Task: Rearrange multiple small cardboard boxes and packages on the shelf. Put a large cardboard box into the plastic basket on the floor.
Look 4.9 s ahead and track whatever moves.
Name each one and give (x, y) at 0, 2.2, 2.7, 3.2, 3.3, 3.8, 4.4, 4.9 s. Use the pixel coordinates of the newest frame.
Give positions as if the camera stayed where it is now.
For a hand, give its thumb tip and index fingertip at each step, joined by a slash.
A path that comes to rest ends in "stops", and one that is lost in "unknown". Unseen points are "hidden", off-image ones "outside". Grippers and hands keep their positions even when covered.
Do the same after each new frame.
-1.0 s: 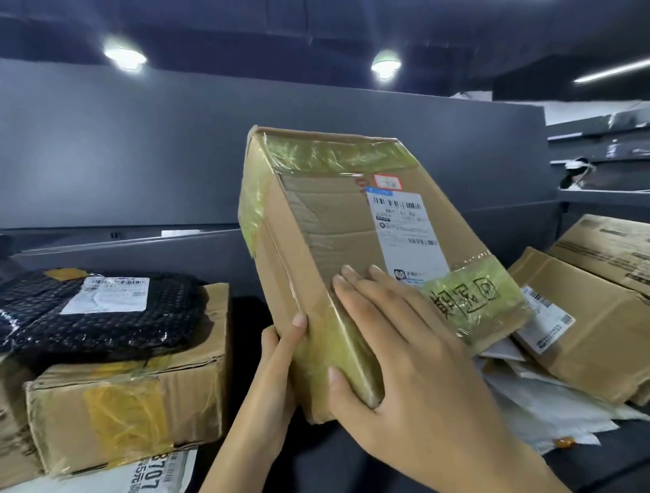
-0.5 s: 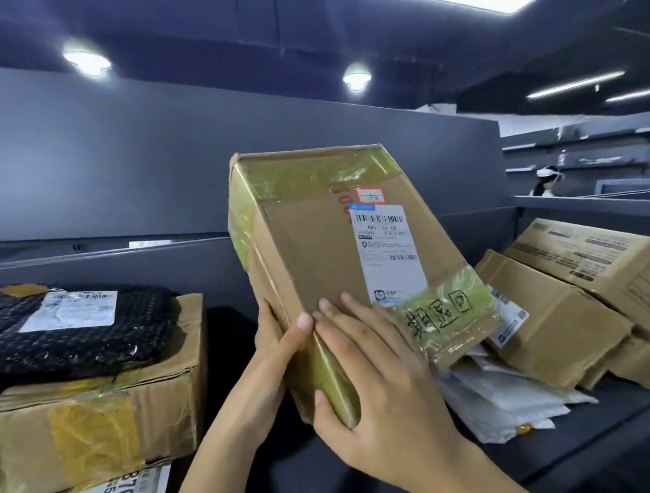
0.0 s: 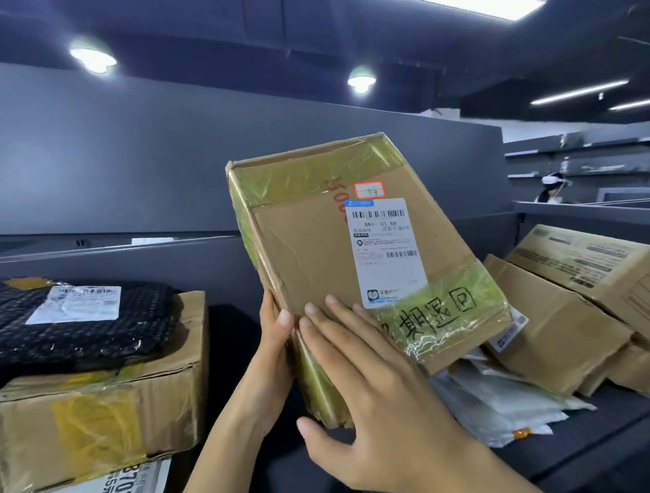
cardboard box with yellow-green tape: (361, 264) (441, 279) outside hidden hidden hidden outside outside
left hand: (301, 316)/(306, 290) (301, 283)/(357, 324) (576, 446)/outside unknown

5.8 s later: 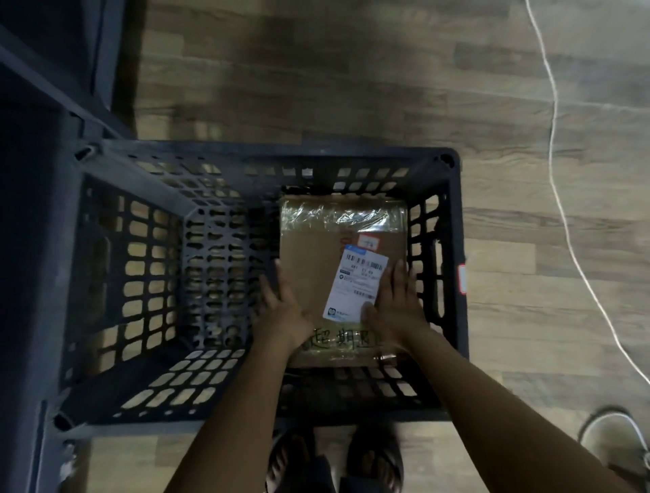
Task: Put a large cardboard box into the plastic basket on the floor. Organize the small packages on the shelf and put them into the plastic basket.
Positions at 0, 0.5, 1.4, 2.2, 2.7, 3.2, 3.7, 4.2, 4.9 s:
cardboard box with yellow-green tape: (343, 280) (345, 308) hidden hidden hidden hidden hidden hidden hidden
left hand: (314, 308)/(273, 259) (173, 393)/(142, 262) unknown
right hand: (366, 294)/(391, 265) (79, 460)/(240, 257) unknown

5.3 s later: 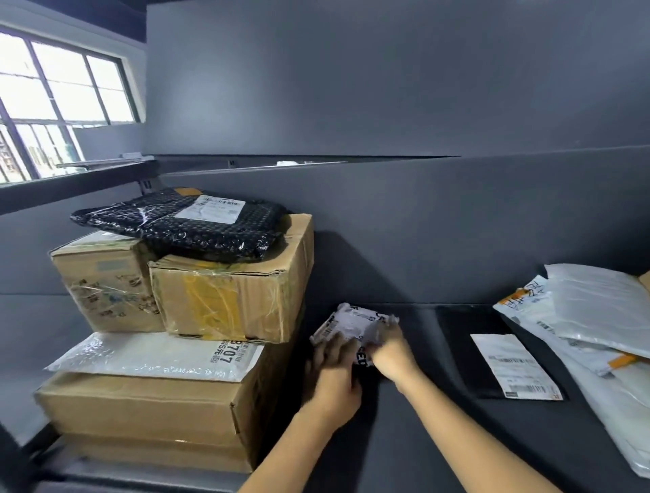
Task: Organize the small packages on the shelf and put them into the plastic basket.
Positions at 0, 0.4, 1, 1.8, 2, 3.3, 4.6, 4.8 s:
small white pouch with black lettering: (352, 328) (329, 320) (332, 321) (328, 325) (328, 325) (328, 325) hidden hidden
black plastic mailer with white label: (496, 354) (496, 354) (487, 341) (457, 322) (425, 283) (411, 311) (368, 304) (368, 304)
left hand: (356, 387)/(354, 344) (346, 368)/(340, 352) (353, 337)/(345, 320) (423, 333)/(437, 327) (396, 312)/(406, 296) (372, 338)/(375, 334) (441, 367)/(412, 321) (513, 374)/(481, 327)
right hand: (371, 348)/(366, 342) (360, 341)/(379, 312) (467, 339)/(462, 330) (486, 297)/(488, 283) (476, 302)/(454, 294) (445, 331)/(444, 327) (422, 357)/(409, 348) (519, 323)/(511, 309)

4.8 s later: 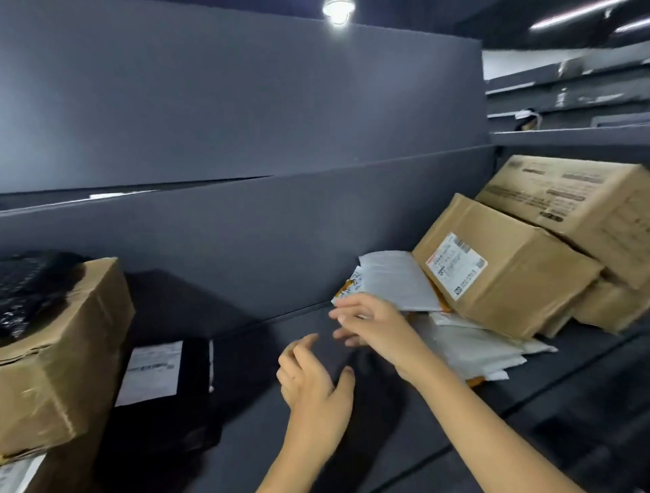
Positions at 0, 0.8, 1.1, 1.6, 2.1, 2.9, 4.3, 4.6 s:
printed cardboard box with handwriting: (574, 208) (577, 204) (576, 204) (582, 202) (578, 170) (461, 194) hidden (325, 245)
left hand: (343, 360)/(313, 327) (397, 355)/(378, 319) (401, 351)/(391, 323) (530, 237)/(527, 223) (552, 192)/(545, 195) (399, 165)/(442, 176) unknown
right hand: (338, 315)/(329, 305) (591, 171)/outside (575, 183)/(638, 181) (579, 203)/(634, 187) (566, 230)/(595, 202) (477, 222)/(550, 137) unknown

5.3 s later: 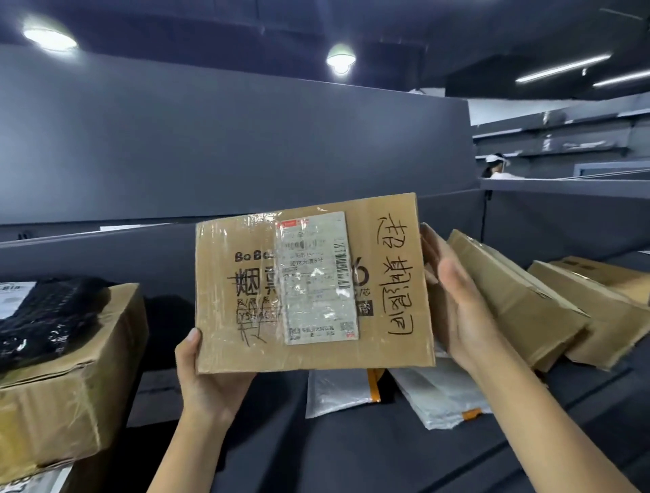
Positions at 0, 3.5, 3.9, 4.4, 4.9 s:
printed cardboard box with handwriting: (313, 285) outside outside hidden hidden
plain cardboard box with red-and-white label: (518, 300) (518, 300) (518, 300) (518, 300) (505, 306)
left hand: (206, 327)/(245, 297) outside outside (614, 490)/(611, 488) (442, 389)/(462, 392)
right hand: (430, 269)/(409, 227) outside outside (616, 482)/(622, 489) (499, 292)/(573, 277)

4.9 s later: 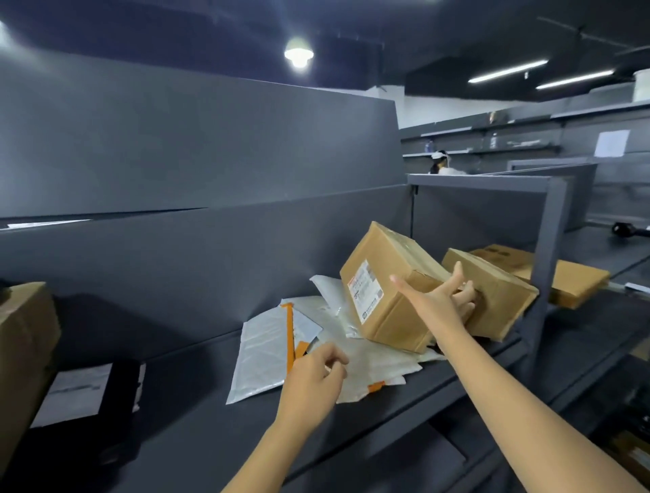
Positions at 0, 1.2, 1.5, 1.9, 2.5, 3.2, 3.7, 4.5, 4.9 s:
plain cardboard box with red-and-white label: (396, 288) (297, 250) (269, 242) (261, 236) (243, 241) (228, 241) (218, 271) outside outside
left hand: (335, 363)/(350, 364) (239, 293)/(240, 266) (209, 290)/(210, 264) (194, 287)/(208, 258) (189, 284)/(214, 275) (158, 305)/(189, 284) (158, 327)/(167, 294) outside outside
right hand: (390, 276)/(455, 260) (329, 290)/(328, 271) (319, 283)/(290, 271) (312, 267)/(283, 262) (285, 256)/(276, 250) (272, 271)/(267, 251) (259, 283)/(239, 286) outside outside

